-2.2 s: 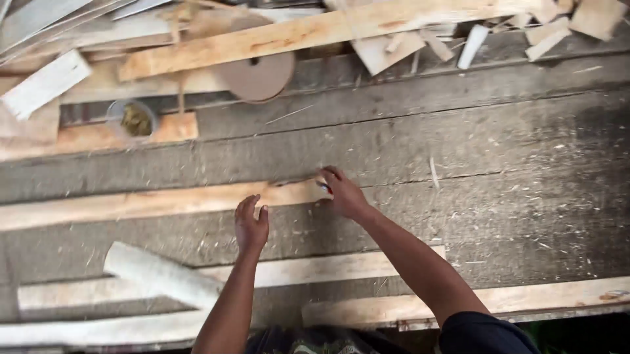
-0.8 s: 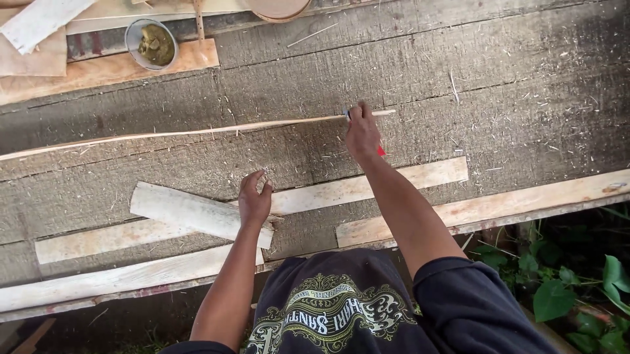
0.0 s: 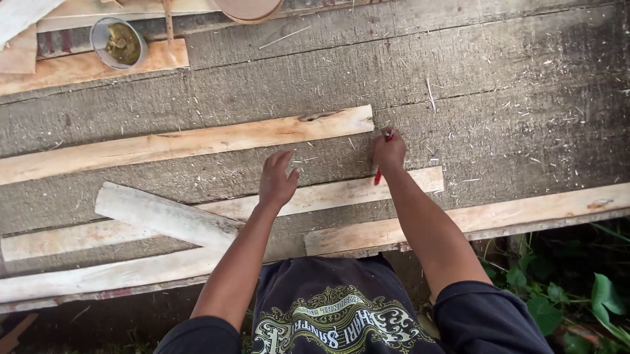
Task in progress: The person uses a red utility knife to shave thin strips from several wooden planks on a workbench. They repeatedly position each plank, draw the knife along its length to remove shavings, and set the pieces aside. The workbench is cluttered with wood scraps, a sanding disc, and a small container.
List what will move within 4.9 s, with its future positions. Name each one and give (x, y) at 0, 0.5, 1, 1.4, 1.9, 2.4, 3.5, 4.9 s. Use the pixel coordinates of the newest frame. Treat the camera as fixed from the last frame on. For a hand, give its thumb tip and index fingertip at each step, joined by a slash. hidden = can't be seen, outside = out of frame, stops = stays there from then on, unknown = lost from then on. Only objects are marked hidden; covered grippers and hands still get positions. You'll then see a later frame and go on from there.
long thin wooden plank with a dark knot near its end: (187, 144) (187, 144) (194, 146) (200, 140) (238, 113) (253, 114) stops
red utility knife: (384, 155) (373, 148) (379, 147) (389, 138) (429, 99) (423, 105) (404, 88) (402, 86)
left hand: (298, 171)/(293, 153) (351, 159)/(339, 134) (361, 164)/(341, 140) (360, 149)/(349, 127) (388, 96)/(385, 67) (394, 82)/(389, 61) (393, 89)/(392, 61) (396, 88)/(394, 60)
right hand: (374, 136)/(379, 131) (364, 132)/(364, 129) (372, 132)/(369, 131) (381, 120)/(381, 119) (425, 74)/(427, 73) (415, 83)/(412, 95) (401, 88)/(401, 88) (402, 83)/(403, 85)

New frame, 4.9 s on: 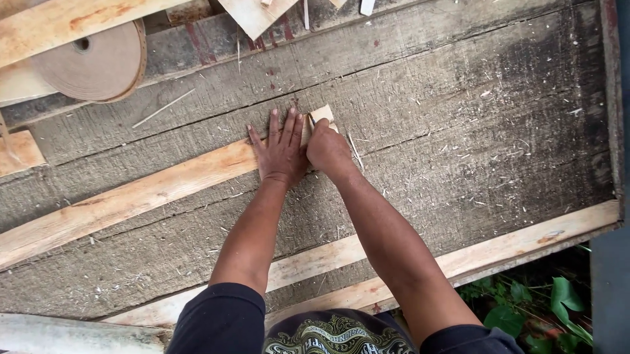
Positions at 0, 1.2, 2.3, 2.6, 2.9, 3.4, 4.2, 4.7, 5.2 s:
long thin wooden plank with a dark knot near its end: (154, 191) (136, 197) (110, 208) (102, 211) (96, 207) (103, 203) (110, 200) (119, 198) (105, 204)
red utility knife: (318, 141) (319, 139) (332, 168) (336, 182) (320, 145) (313, 133) (314, 135) (325, 168) (315, 134)
left hand: (310, 147)/(302, 113) (310, 144)/(302, 112) (311, 139)/(302, 111) (298, 144)/(291, 116) (289, 147)/(287, 117) stops
right hand: (316, 140)/(320, 137) (312, 142)/(319, 141) (331, 183)/(333, 173) (329, 191)/(333, 187) (310, 159)/(319, 154) (306, 150)/(313, 148) (308, 153)/(315, 149) (318, 188)/(325, 184) (307, 150)/(315, 149)

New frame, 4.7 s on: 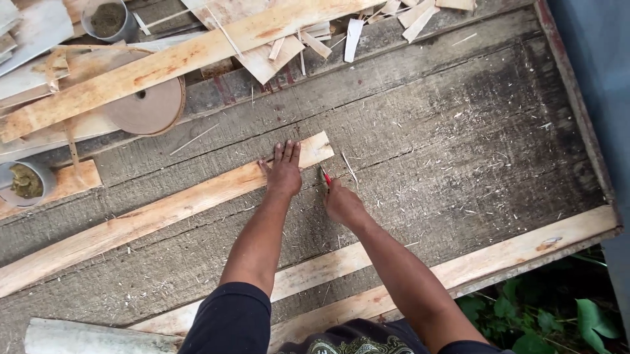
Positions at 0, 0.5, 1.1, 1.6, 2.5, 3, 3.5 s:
long thin wooden plank with a dark knot near its end: (162, 213) (152, 217) (152, 214) (156, 214) (166, 246) stops
red utility knife: (329, 184) (319, 156) (316, 153) (327, 180) (362, 190) (347, 173) (329, 182)
left hand: (300, 171)/(297, 146) (301, 172)/(299, 146) (300, 172)/(297, 146) (298, 170)/(296, 145) (315, 192)/(316, 177) (320, 193)/(317, 171) (316, 193)/(315, 170)
right hand: (323, 200)/(330, 198) (312, 169)/(320, 169) (313, 167)/(319, 166) (321, 197)/(326, 194) (350, 190)/(356, 191) (335, 186)/(344, 182) (325, 193)/(332, 191)

